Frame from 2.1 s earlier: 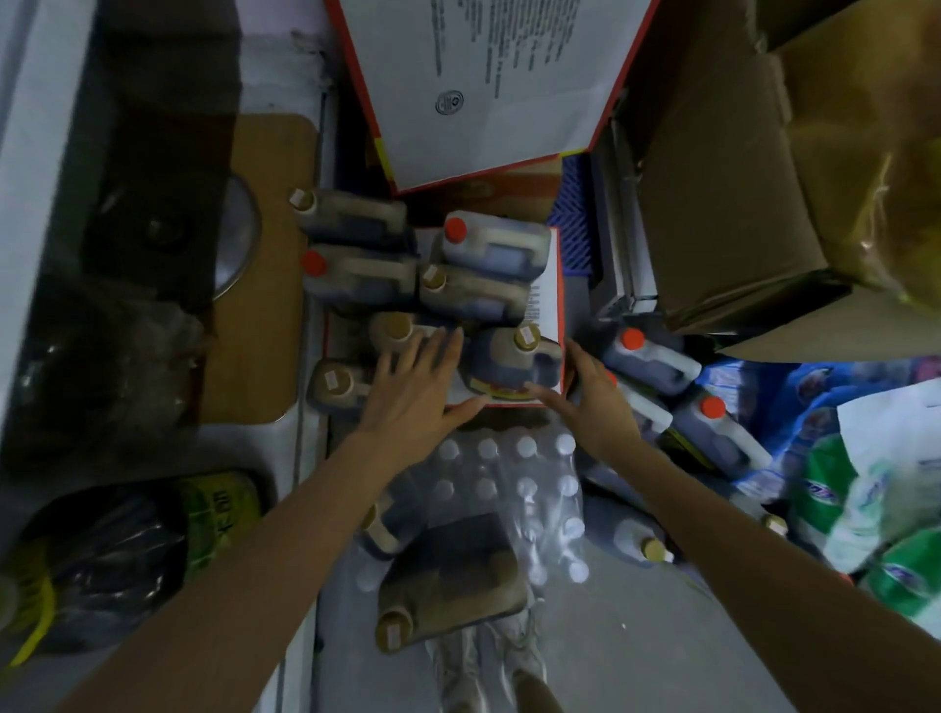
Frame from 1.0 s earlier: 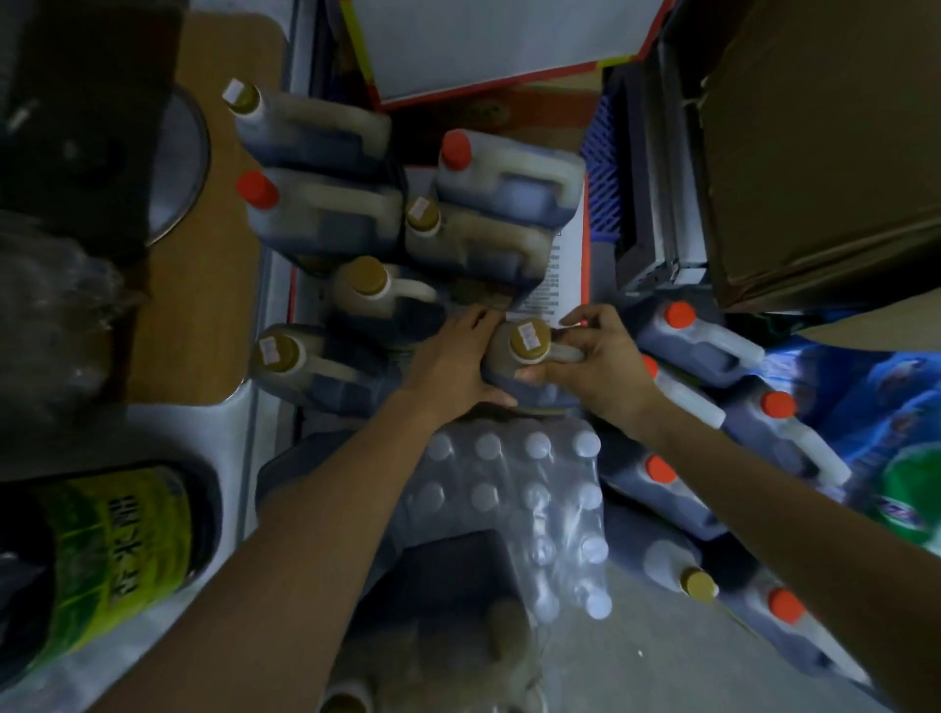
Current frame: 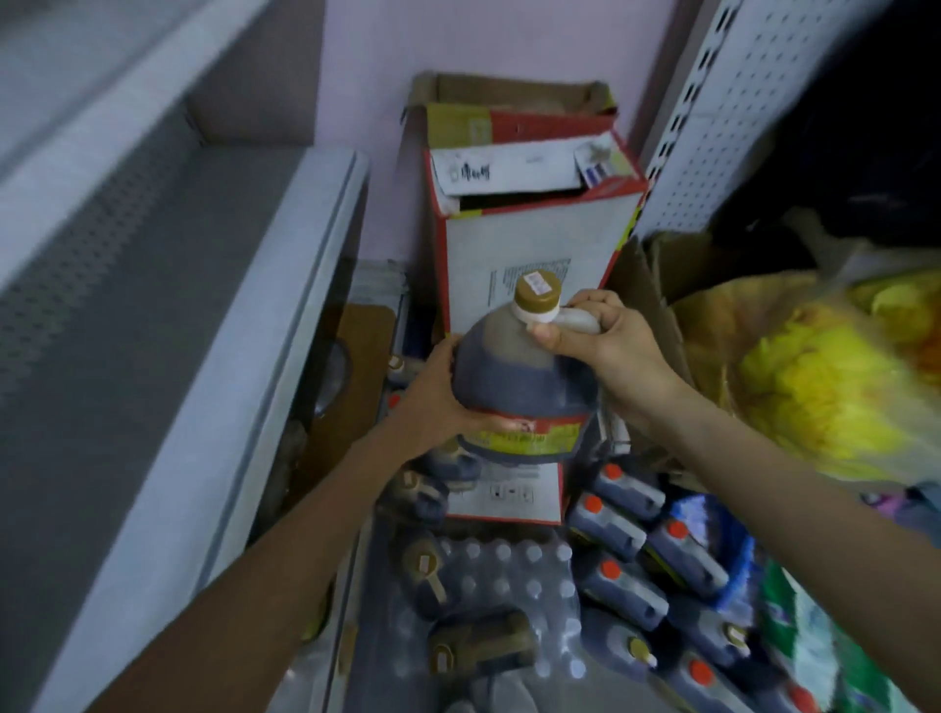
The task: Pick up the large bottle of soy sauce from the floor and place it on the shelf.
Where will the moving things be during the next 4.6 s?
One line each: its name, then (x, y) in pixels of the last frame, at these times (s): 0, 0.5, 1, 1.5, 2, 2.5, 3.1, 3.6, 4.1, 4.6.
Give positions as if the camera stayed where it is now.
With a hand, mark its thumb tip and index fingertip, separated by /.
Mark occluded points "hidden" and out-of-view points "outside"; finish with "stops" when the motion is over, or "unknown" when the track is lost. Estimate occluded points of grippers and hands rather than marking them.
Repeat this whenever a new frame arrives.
tapered soy sauce jug with gold cap: (525, 379) (582, 75) hidden hidden hidden hidden hidden hidden hidden hidden
left hand: (526, 410)/(473, 341) (581, 210)/(430, 38) unknown

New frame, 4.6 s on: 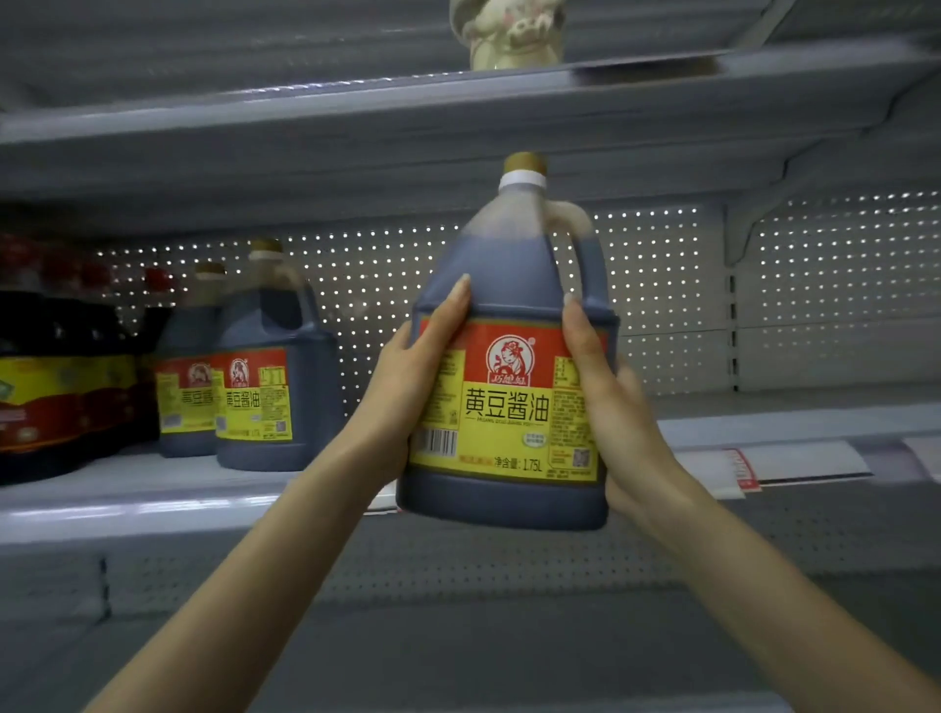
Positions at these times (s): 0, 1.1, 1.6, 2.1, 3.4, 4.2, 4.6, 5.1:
tapered soy sauce jug with gold cap: (509, 360) (424, 351) (420, 352) (388, 350) (436, 357) hidden hidden hidden
left hand: (472, 297)/(487, 319) (410, 316)/(389, 311) (438, 345)/(420, 287) (416, 354)/(403, 310) (853, 421)/(775, 328) outside outside outside
right hand: (560, 319)/(521, 344) (455, 324)/(470, 332) (438, 407)/(489, 300) (410, 401)/(459, 309) outside unknown

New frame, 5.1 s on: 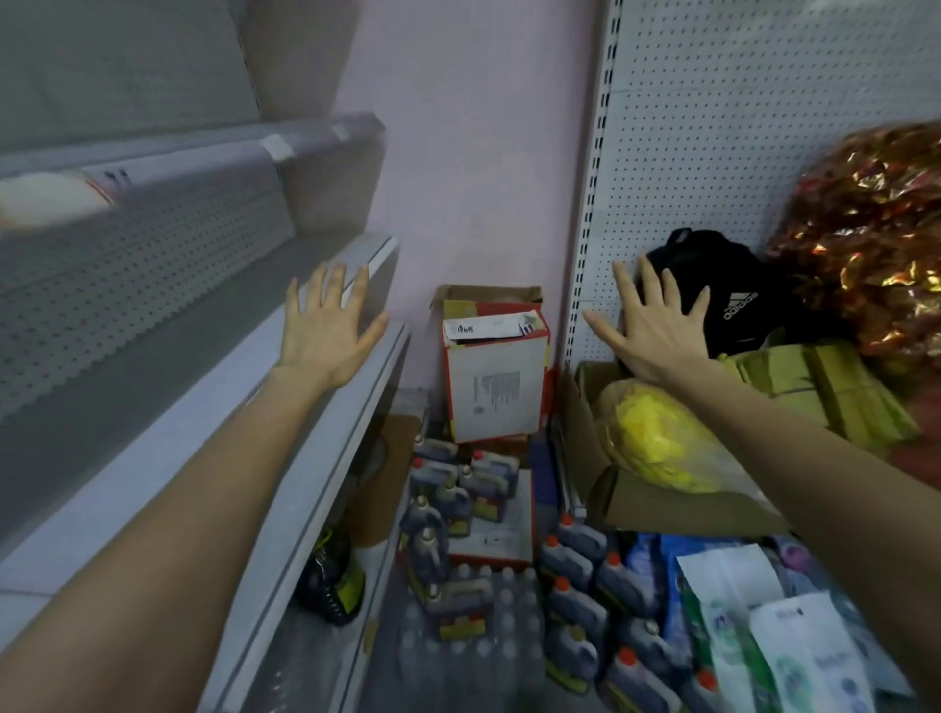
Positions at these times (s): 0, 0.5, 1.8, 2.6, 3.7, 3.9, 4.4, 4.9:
rectangular soy sauce jug with gold cap: (460, 606) (460, 606) (460, 606) (460, 606) (477, 550) (480, 518) (456, 408) (430, 321)
left hand: (381, 312)/(359, 263) (428, 344)/(406, 310) (410, 425)/(401, 411) (448, 559)/(433, 564) (455, 595)/(445, 553) (466, 555)/(456, 530) (452, 438)/(440, 424) (415, 338)/(405, 325)
right hand: (586, 314)/(618, 258) (561, 342)/(577, 302) (475, 421)/(489, 401) (463, 568)/(472, 554) (484, 548)/(489, 542) (483, 508)/(493, 506) (463, 389)/(468, 382) (428, 269)/(443, 276)

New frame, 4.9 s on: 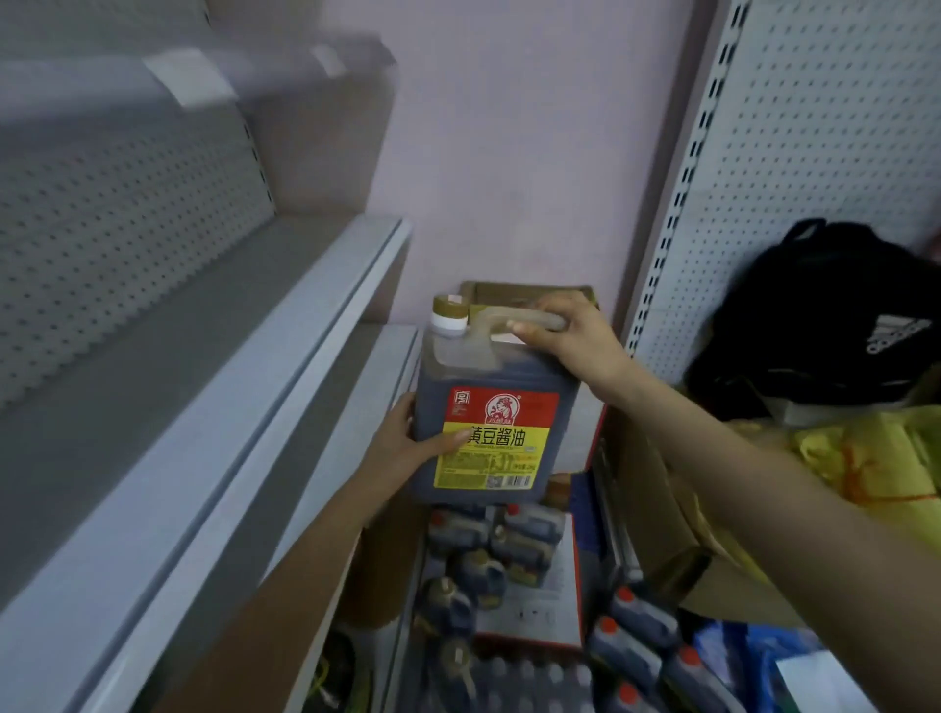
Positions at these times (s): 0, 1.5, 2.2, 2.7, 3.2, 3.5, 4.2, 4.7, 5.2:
rectangular soy sauce jug with gold cap: (493, 412) (39, 103) hidden hidden hidden hidden hidden hidden hidden

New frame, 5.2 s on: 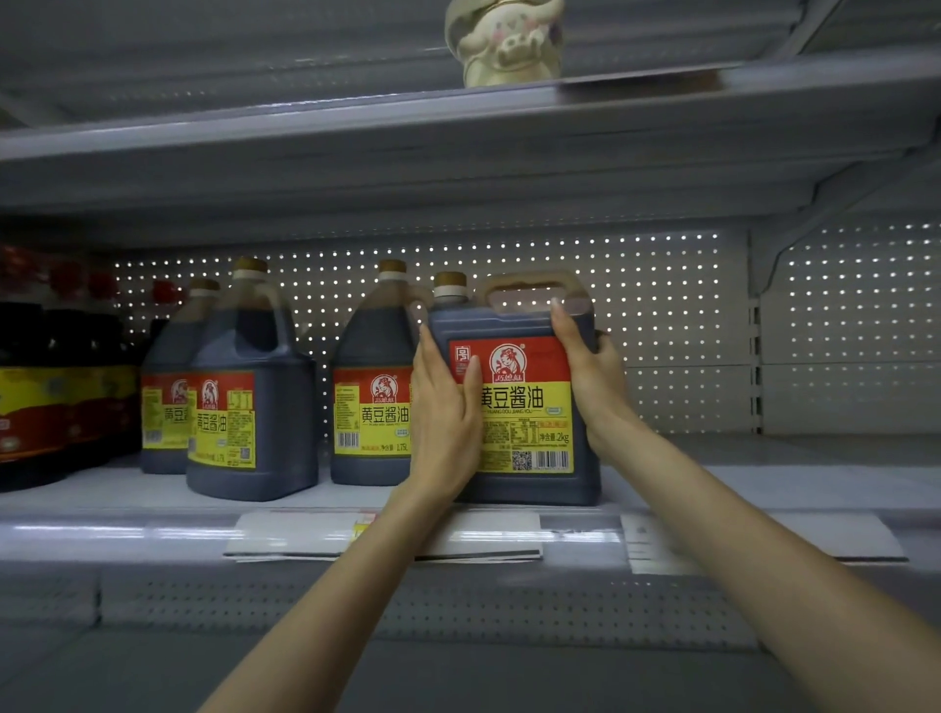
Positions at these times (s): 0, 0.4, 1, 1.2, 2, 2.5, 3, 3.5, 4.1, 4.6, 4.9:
left hand: (475, 355)/(422, 317) (477, 361)/(422, 316) (451, 379)/(414, 329) (551, 411)/(523, 337) outside unknown
right hand: (544, 308)/(547, 336) (543, 310)/(540, 343) (592, 407)/(632, 361) (717, 450)/(764, 378) unknown

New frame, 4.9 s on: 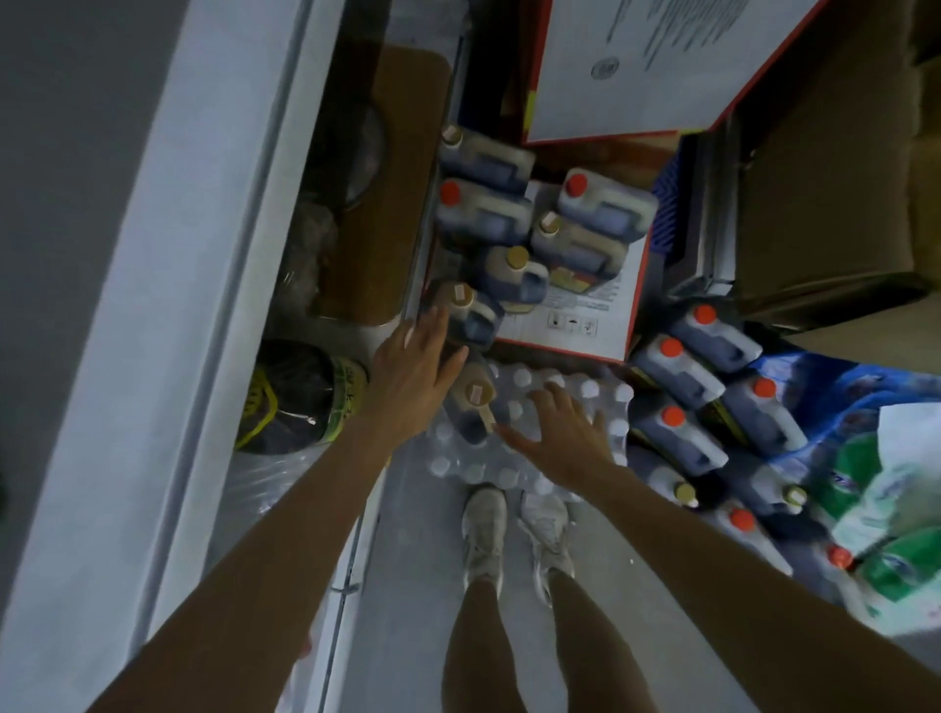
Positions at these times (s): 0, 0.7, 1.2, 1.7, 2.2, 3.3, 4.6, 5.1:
tapered soy sauce jug with gold cap: (472, 401) (495, 418) (558, 399) (552, 371) (553, 372) outside hidden hidden
left hand: (467, 352)/(444, 313) (494, 448)/(494, 364) (547, 425)/(541, 359) (562, 390)/(530, 356) (555, 384)/(540, 367) outside unknown
right hand: (498, 426)/(527, 389) (510, 432)/(517, 427) (577, 400)/(583, 391) (579, 351)/(582, 353) (585, 333)/(584, 338) outside unknown

